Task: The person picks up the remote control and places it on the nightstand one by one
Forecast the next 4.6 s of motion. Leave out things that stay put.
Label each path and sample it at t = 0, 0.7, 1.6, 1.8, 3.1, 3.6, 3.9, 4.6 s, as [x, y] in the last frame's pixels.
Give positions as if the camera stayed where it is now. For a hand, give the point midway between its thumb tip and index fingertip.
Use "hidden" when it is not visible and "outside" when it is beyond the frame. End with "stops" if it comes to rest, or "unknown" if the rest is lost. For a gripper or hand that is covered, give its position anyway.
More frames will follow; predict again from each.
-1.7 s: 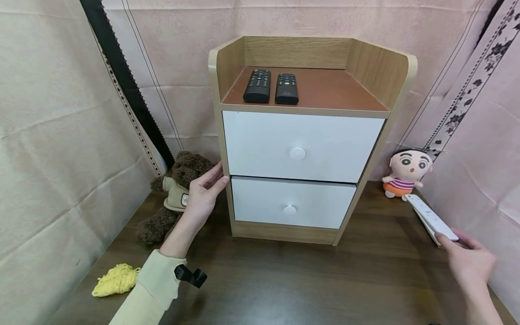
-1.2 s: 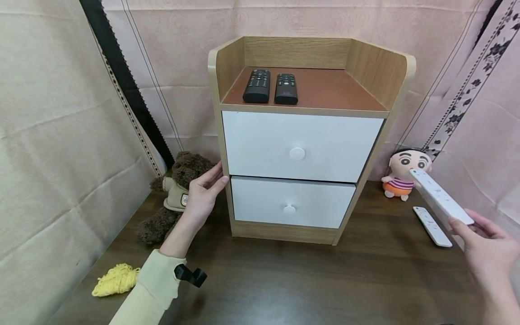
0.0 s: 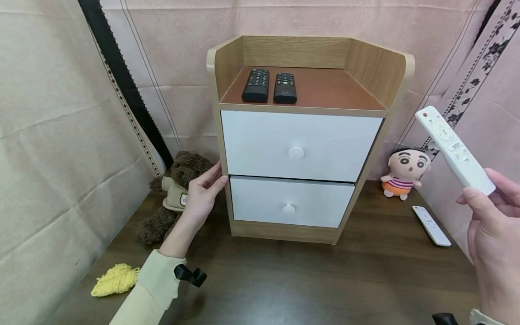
white remote control: [454, 150] [406, 121] [344, 64] [338, 55] [319, 84] [315, 85] stops
right hand: [470, 178] [428, 150] [361, 81] [351, 71] [319, 89] [317, 88] [316, 89] [323, 84]

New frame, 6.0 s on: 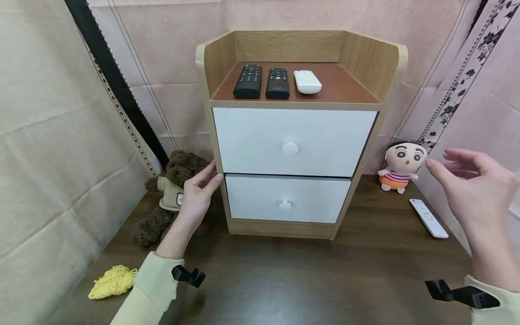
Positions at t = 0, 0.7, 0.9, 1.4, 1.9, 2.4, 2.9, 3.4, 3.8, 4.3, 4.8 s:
white remote control: [428, 218] [428, 218] [428, 218] [428, 218] [427, 218] [428, 217] [428, 217] [428, 218] [431, 221] [441, 213] [449, 191]
right hand: [437, 155] [445, 201] [445, 208] [441, 222] [439, 228] [439, 231] [434, 231] [435, 231] [440, 229] [452, 226] [464, 208]

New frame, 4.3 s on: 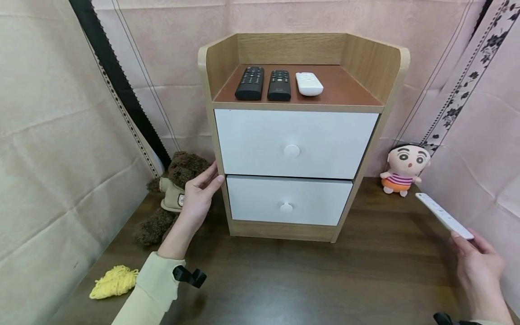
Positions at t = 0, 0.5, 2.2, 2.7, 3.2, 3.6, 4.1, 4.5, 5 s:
white remote control: [444, 216] [452, 194] [444, 142] [407, 120] [383, 90] [361, 73] [346, 83] [343, 86] [339, 85]
right hand: [456, 229] [467, 211] [471, 162] [434, 142] [405, 113] [375, 90] [353, 88] [346, 91] [344, 88]

